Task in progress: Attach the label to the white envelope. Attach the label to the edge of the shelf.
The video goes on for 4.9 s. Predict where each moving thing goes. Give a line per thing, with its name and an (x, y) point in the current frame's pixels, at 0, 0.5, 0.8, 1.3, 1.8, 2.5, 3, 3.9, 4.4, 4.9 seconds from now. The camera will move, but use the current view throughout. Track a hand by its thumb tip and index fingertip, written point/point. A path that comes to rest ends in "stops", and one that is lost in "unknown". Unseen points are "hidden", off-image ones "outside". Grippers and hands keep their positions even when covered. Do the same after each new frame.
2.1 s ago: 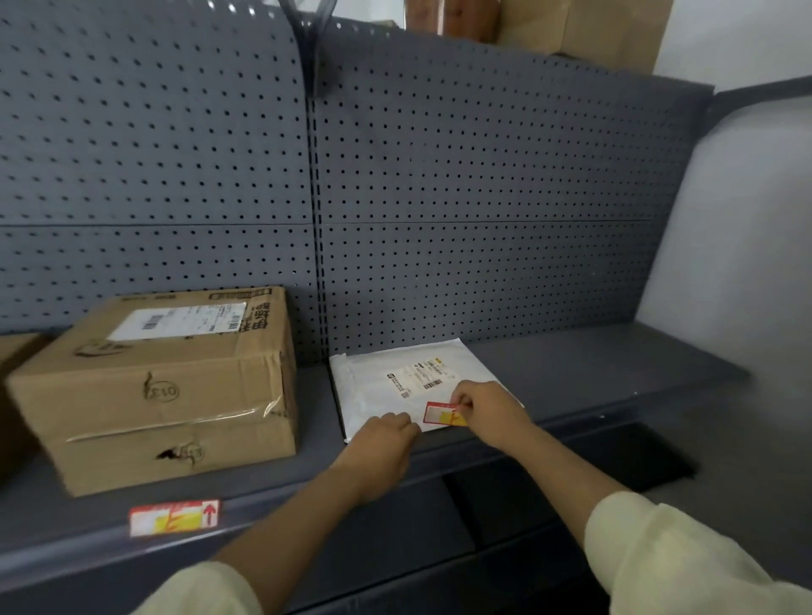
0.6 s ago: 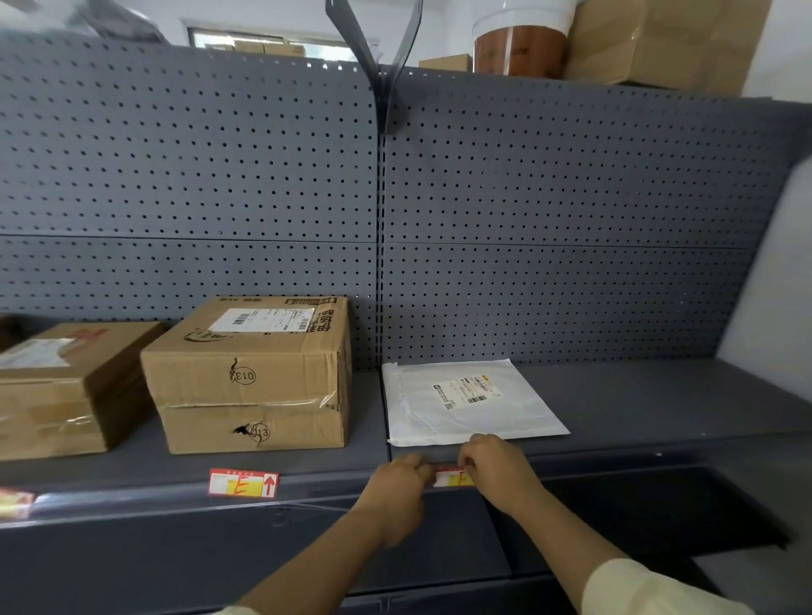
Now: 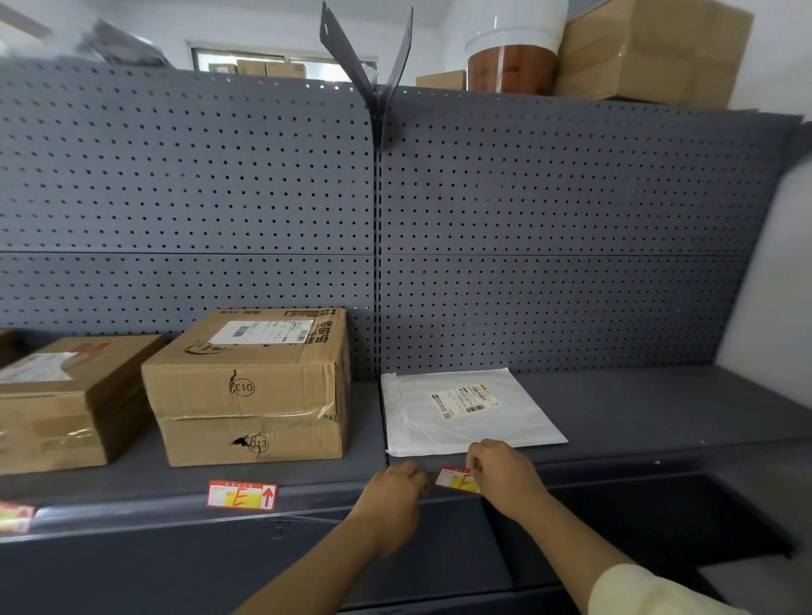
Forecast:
red and yellow label marked F: (459, 481) (461, 480) (462, 481) (461, 481) (464, 485) (473, 487) (475, 485) (484, 486) stops
left hand: (411, 493)/(427, 474) (414, 495)/(430, 471) (409, 492)/(422, 465) (427, 488)/(441, 457) (433, 491)/(442, 461) (446, 497)/(458, 469) (448, 503)/(461, 468) (289, 515)/(299, 484) (215, 503)/(232, 470) (203, 512)/(228, 476)
right hand: (474, 462)/(470, 464) (487, 480)/(475, 466) (492, 477)/(479, 468) (493, 495)/(481, 481) (489, 490)/(476, 472) (504, 493)/(487, 469) (506, 499)/(489, 469) (339, 517)/(326, 488) (274, 503)/(265, 481) (259, 508)/(255, 479)

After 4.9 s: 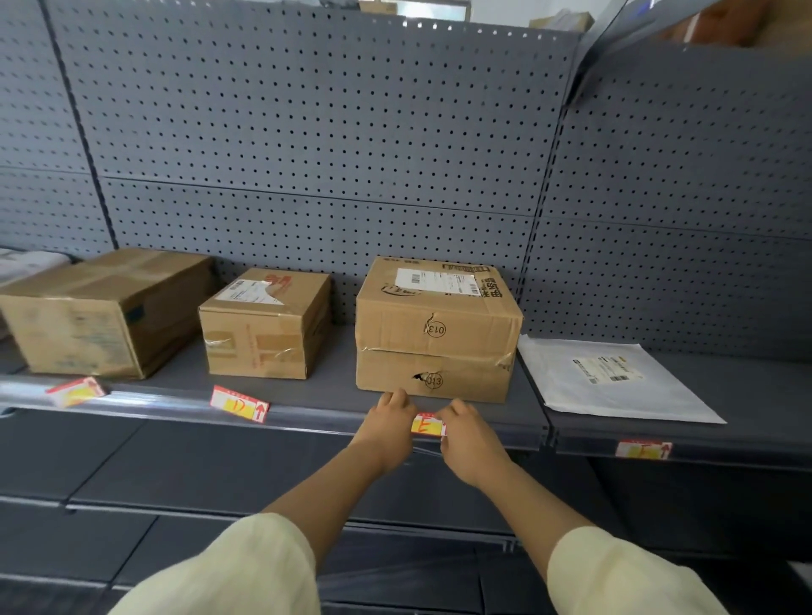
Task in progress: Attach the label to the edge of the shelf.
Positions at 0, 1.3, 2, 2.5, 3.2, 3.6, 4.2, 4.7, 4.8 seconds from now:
left hand: (401, 430)/(415, 404) (402, 435)/(411, 403) (414, 440)/(425, 411) (420, 440)/(425, 414) (309, 437)/(321, 413) (228, 421)/(242, 388) (199, 438)/(222, 410) (193, 439)/(221, 396) (184, 474)/(214, 428)
right hand: (448, 434)/(438, 410) (453, 439)/(439, 413) (453, 436)/(440, 417) (454, 433)/(443, 417) (369, 437)/(360, 423) (287, 423)/(279, 406) (261, 412)/(257, 397) (258, 421)/(246, 404) (256, 422)/(247, 404)

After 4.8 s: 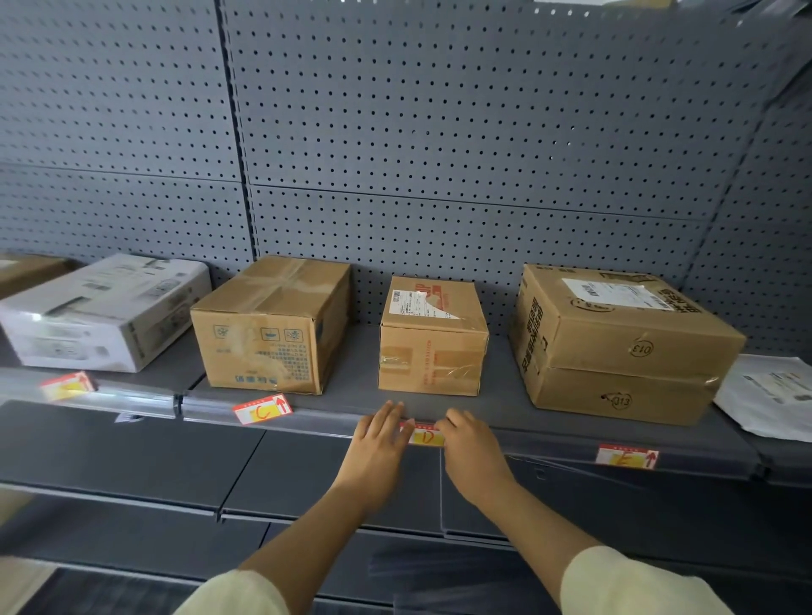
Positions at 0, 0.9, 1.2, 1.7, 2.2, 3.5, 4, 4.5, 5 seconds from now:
red and yellow label marked C: (261, 408) (261, 408) (261, 408) (254, 412) (250, 419) (226, 415) stops
left hand: (382, 495)/(400, 446) (331, 449)/(344, 409) (247, 436)/(260, 406) (220, 411)/(243, 393) (215, 420)/(243, 399) (146, 423)/(172, 396) (34, 393)/(63, 370) (28, 385)/(54, 372) (21, 382)/(47, 370)
right hand: (454, 443)/(436, 423) (407, 428)/(391, 419) (324, 418)/(307, 406) (281, 410)/(270, 394) (276, 424)/(265, 406) (235, 415)/(221, 407) (107, 400)/(99, 390) (79, 377)/(80, 371) (77, 379)/(76, 383)

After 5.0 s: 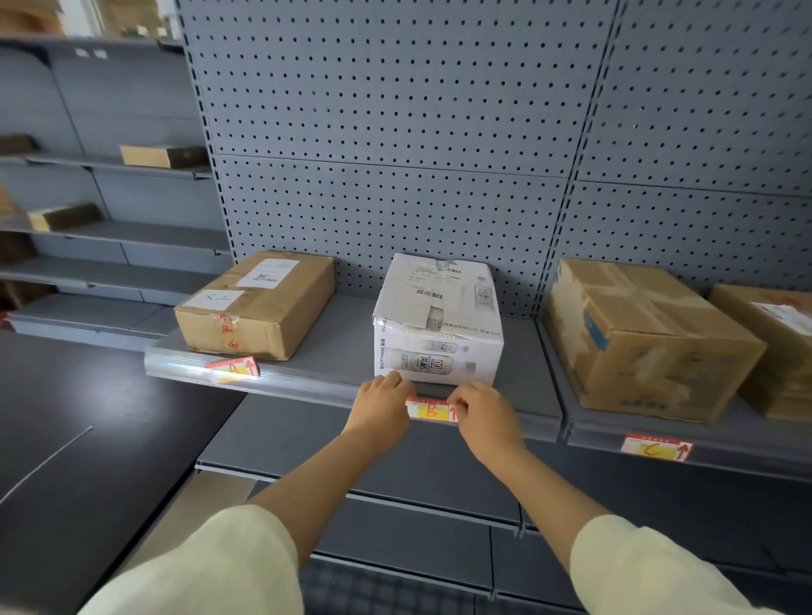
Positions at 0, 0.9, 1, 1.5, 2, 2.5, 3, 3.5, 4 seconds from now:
left hand: (401, 398)/(412, 385) (403, 411)/(419, 392) (403, 411)/(420, 392) (400, 419)/(428, 392) (240, 402)/(251, 369) (189, 373)/(208, 354) (199, 371)/(209, 367) (199, 374)/(209, 373) (205, 370)/(224, 365)
right hand: (460, 397)/(450, 401) (451, 422)/(435, 407) (446, 422)/(428, 404) (448, 420)/(429, 400) (314, 401)/(299, 395) (240, 360)/(239, 357) (245, 365)/(241, 362) (242, 370)/(241, 369) (242, 374)/(236, 368)

